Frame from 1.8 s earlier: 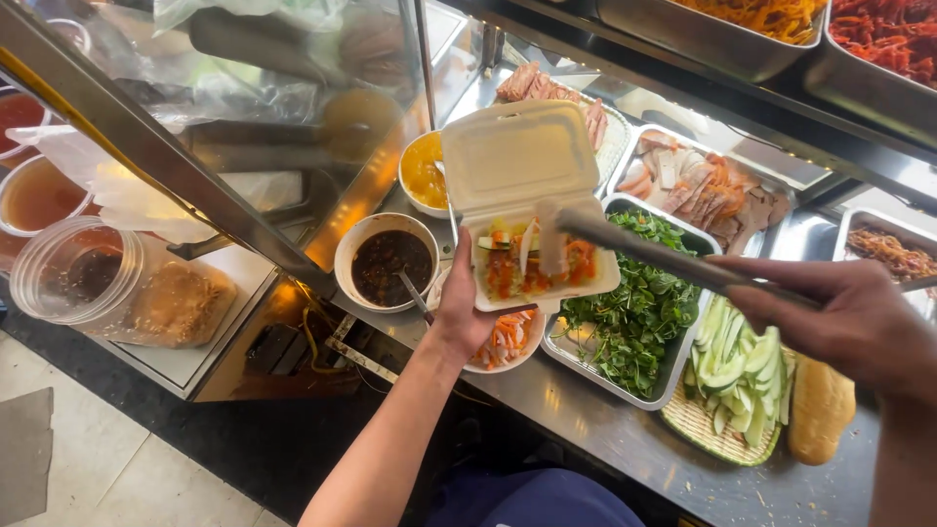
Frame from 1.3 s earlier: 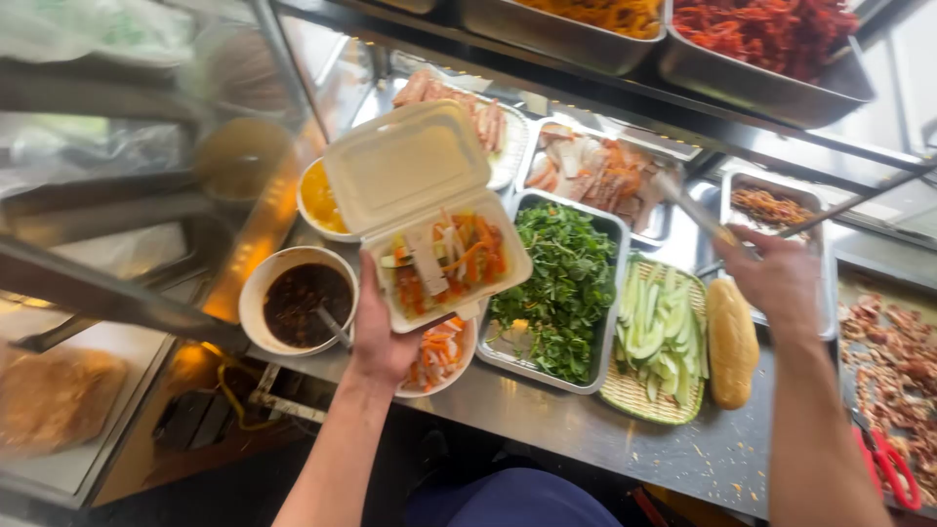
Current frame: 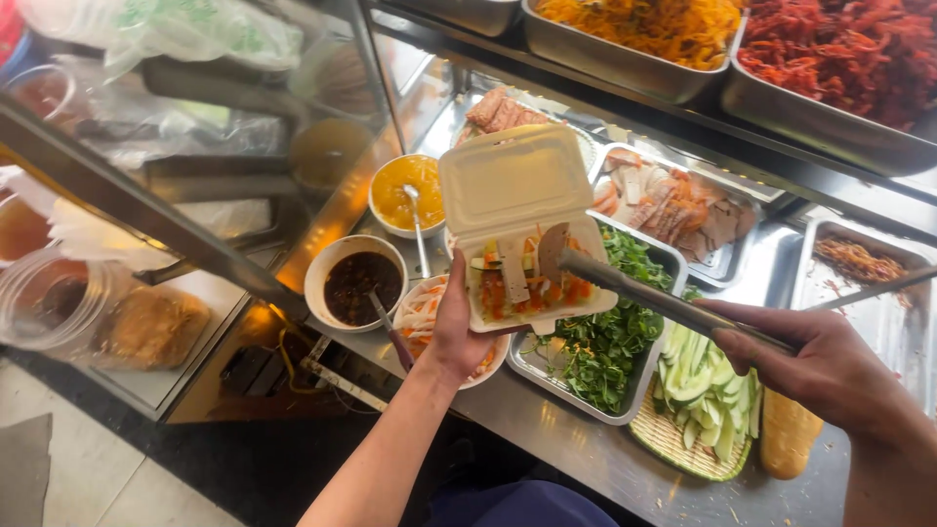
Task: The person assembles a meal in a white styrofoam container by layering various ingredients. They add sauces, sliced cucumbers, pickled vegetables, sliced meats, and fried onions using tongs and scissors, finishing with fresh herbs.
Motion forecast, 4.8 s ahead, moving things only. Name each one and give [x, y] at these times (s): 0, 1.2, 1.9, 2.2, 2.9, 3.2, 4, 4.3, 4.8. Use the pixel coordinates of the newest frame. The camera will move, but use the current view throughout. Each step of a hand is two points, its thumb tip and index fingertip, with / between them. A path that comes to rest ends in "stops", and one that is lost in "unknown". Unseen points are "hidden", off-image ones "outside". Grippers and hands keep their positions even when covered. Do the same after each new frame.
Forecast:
white styrofoam clamshell container: [524, 230] [408, 230] [422, 232] [576, 297] [864, 518] [869, 510] stops
metal tongs: [666, 303] [555, 183] [579, 192] [822, 366] outside outside outside outside outside
pale rectangular pork slice: [512, 269] [395, 262] [401, 266] [559, 342] outside stops
rounded pinkish-brown meat slice: [552, 252] [429, 248] [439, 256] [583, 334] outside outside stops
pink sausage strips: hidden hidden [528, 149] [709, 252] outside outside outside [852, 524] outside
left hand: [456, 248]/[510, 240] [354, 263]/[408, 246] [364, 261]/[417, 249] [504, 302]/[553, 316] [795, 497]/[774, 491] [781, 481]/[770, 506] outside/[844, 523] [831, 513]/[811, 494] [841, 520]/[815, 496]
right hand: [724, 343]/[703, 303] [563, 200]/[578, 185] [601, 216]/[613, 200] [851, 416]/[854, 376] outside outside outside outside outside

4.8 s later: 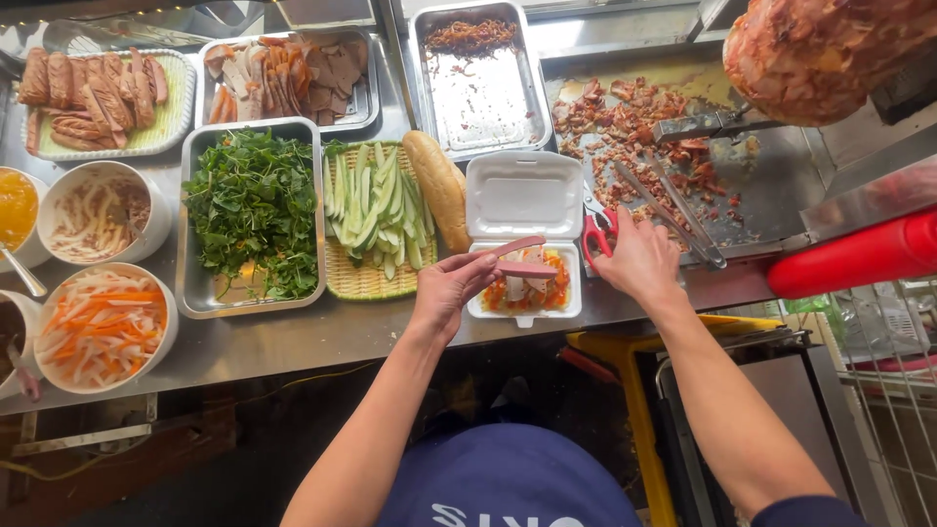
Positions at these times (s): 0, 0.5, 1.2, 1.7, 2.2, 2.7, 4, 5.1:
metal tongs: [674, 212] [674, 212] [674, 212] [674, 212] [674, 212] [674, 212] [674, 212] [661, 198]
red-handled scissors: [596, 217] [636, 250] [582, 335] [577, 338] [553, 342] [551, 352] [593, 295] [624, 230]
pale rectangular pork slice: [515, 287] [515, 287] [515, 287] [515, 287] [515, 287] [515, 287] [515, 287] [528, 263]
rounded pinkish-brown meat slice: [536, 281] [536, 281] [536, 281] [536, 281] [536, 281] [536, 281] [536, 281] [545, 255]
pink sausage strips: [520, 259] [514, 251] [536, 270] [515, 264] [519, 270] [499, 258] [532, 256] [534, 229]
left hand: [498, 258]/[488, 252] [487, 249]/[479, 244] [522, 272]/[514, 265] [498, 263]/[489, 259] [510, 272]/[502, 266] [493, 256]/[487, 252] [482, 271]/[478, 264] [479, 263]/[484, 252]
right hand: [597, 257]/[620, 214] [617, 282]/[653, 252] [577, 342]/[557, 351] [568, 351]/[553, 357] [547, 346]/[532, 355] [553, 361]/[536, 371] [569, 304]/[588, 294] [664, 232]/[691, 207]

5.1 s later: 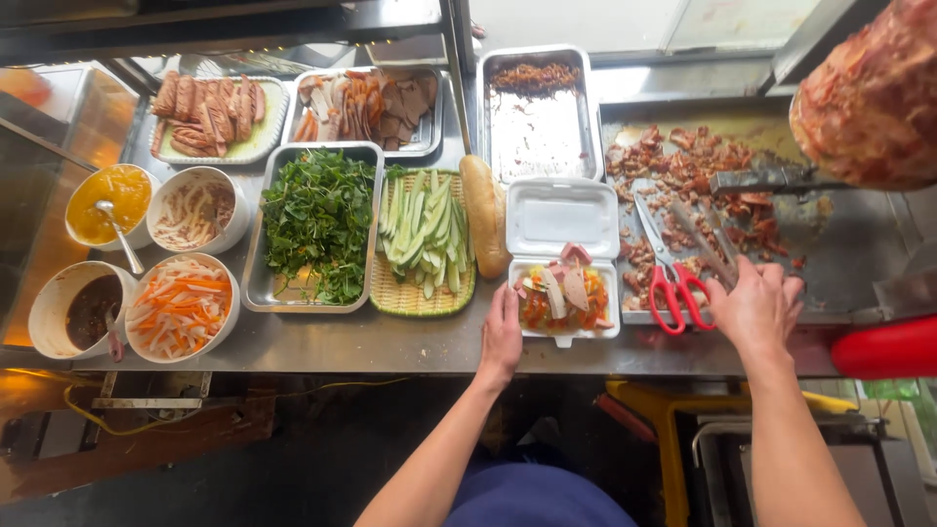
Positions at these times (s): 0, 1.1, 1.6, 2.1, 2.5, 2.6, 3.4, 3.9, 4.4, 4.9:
white styrofoam clamshell container: [564, 259] [561, 250] [563, 251] [560, 248] [578, 254] [576, 258] [566, 246] [550, 218] [556, 210] [532, 210]
metal tongs: [709, 246] [656, 265] [666, 276] [662, 333] [663, 255] [659, 255] [623, 240] [654, 292] [713, 300] [672, 274]
pale rectangular pork slice: [555, 294] [554, 286] [557, 287] [553, 285] [562, 293] [561, 297] [557, 282] [546, 250] [542, 243] [520, 241]
rounded pinkish-brown meat slice: [575, 288] [577, 280] [578, 282] [577, 277] [589, 290] [588, 294] [584, 274] [570, 235] [569, 230] [544, 223]
left hand: [509, 288]/[518, 279] [502, 259]/[528, 279] [512, 251]/[523, 289] [508, 252]/[513, 290] [518, 251]/[518, 293] [518, 252]/[517, 295] [508, 244]/[515, 285] [494, 224]/[523, 246] [495, 216]/[551, 220] [465, 222]/[527, 214]
right hand: [710, 282]/[743, 260] [687, 286]/[683, 256] [701, 292]/[691, 271] [709, 358]/[692, 323] [702, 284]/[698, 251] [699, 282]/[696, 250] [658, 263]/[656, 229] [706, 311]/[685, 268] [773, 329]/[743, 278] [722, 308]/[701, 259]

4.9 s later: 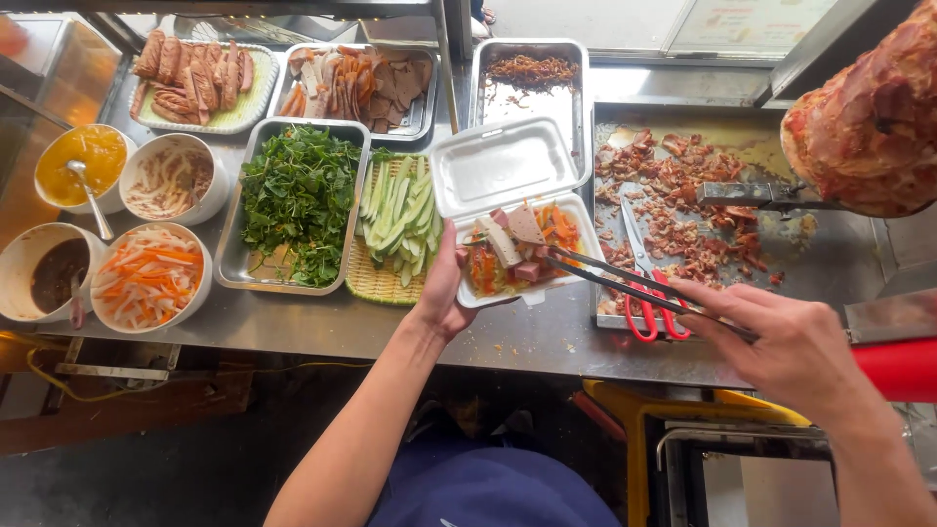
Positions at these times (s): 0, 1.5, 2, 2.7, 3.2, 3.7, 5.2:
white styrofoam clamshell container: [514, 211] [587, 194] [575, 199] [473, 212] [370, 172] [386, 166] [396, 162]
metal tongs: [644, 290] [687, 263] [697, 269] [635, 154] [554, 68] [585, 95] [555, 144]
portion of chopped roast meat: hidden [583, 217] [581, 232] [470, 241] [366, 201] [382, 190] [397, 187]
portion of fried onions: hidden hidden hidden hidden [514, 69] [539, 76] [435, 177]
left hand: [445, 218]/[510, 214] [525, 189]/[571, 212] [510, 196]/[568, 204] [397, 230]/[465, 219] [297, 197]/[364, 177] [312, 180]/[388, 173] [333, 204]/[395, 174]
right hand: [693, 327]/[676, 276] [719, 314]/[719, 248] [723, 321]/[725, 266] [641, 186]/[659, 151] [567, 84]/[569, 69] [595, 114]/[596, 97] [590, 182]/[570, 130]

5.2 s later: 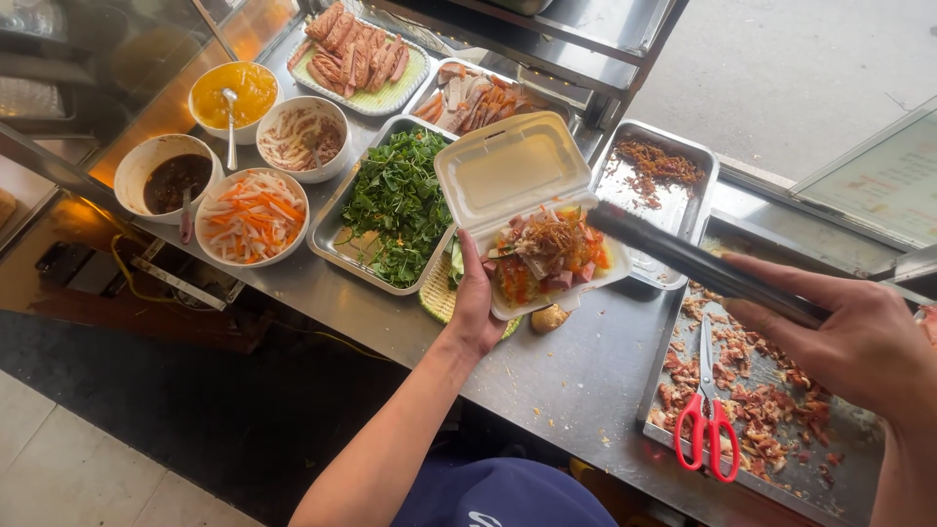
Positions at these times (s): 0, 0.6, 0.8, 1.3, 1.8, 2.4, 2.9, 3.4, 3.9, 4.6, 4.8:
white styrofoam clamshell container: [530, 214] [485, 207] [427, 198] [175, 97] [154, 61] [175, 56] [160, 49] [164, 55] [251, 117] [541, 250] [560, 264]
metal tongs: [703, 266] [663, 244] [595, 172] outside outside outside outside outside [405, 199] [671, 386] [619, 415]
portion of chopped roast meat: [521, 237] [478, 237] hidden hidden hidden hidden hidden hidden hidden hidden hidden
portion of fried onions: [555, 239] [517, 231] [461, 218] [240, 129] [208, 94] [225, 92] [214, 83] [213, 90] hidden hidden hidden
clump of pale pork floss: hidden hidden hidden hidden hidden outside outside outside [249, 146] [540, 296] [569, 298]
left hand: [461, 231]/[520, 222] [412, 235]/[473, 240] [342, 225]/[412, 207] [84, 117]/[188, 111] [72, 71]/[161, 75] [95, 68]/[176, 79] [84, 61]/[165, 73] [75, 58]/[193, 77] [161, 113]/[272, 138] [450, 248]/[524, 269] [477, 254]/[538, 285]
right hand: [726, 317]/[722, 259] [700, 289]/[694, 227] [635, 225]/[632, 162] outside outside outside outside outside [419, 248]/[429, 180] [680, 445]/[702, 386] [640, 471]/[658, 405]

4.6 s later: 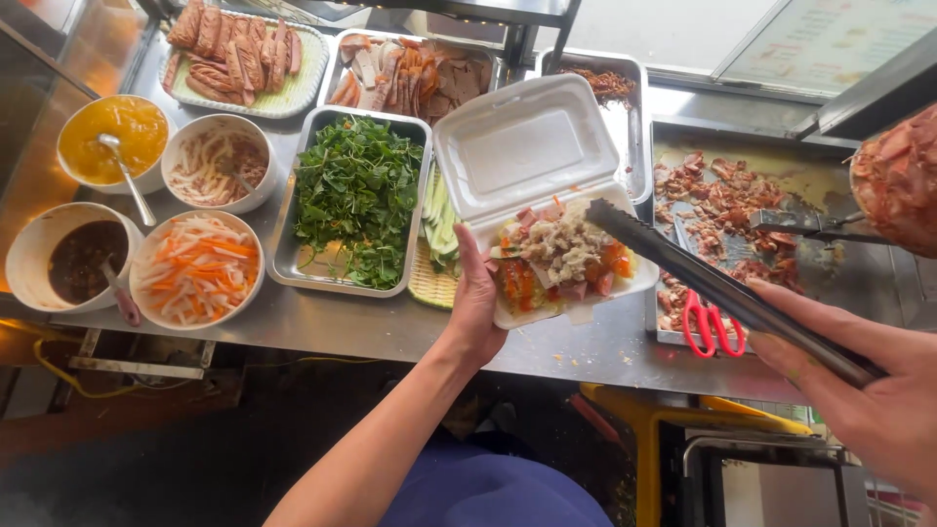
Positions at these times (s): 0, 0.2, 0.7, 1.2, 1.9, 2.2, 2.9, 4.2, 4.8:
white styrofoam clamshell container: [545, 201] [565, 208] [525, 191] [418, 174] [335, 142] [327, 135] [350, 150] [454, 193] [481, 204]
metal tongs: [725, 288] [686, 333] [742, 303] [675, 80] outside outside outside [611, 290] [562, 314]
clump of pale pork floss: [562, 246] [589, 239] [541, 240] [433, 220] [347, 177] [337, 172] [363, 190] [455, 230] [504, 238]
pinch of red shredded jerky: hidden hidden hidden hidden outside outside outside [474, 235] [506, 234]
left hand: [456, 228]/[528, 225] [483, 226]/[546, 237] [430, 221]/[507, 211] [315, 207]/[410, 185] [239, 168]/[331, 152] [228, 158]/[325, 146] [266, 180]/[351, 162] [376, 210]/[452, 203] [403, 221]/[469, 229]
right hand: [754, 339]/[754, 279] [725, 377]/[721, 310] [766, 354]/[761, 296] [754, 139]/[743, 18] outside outside outside [633, 339]/[642, 273] [587, 376]/[596, 307]

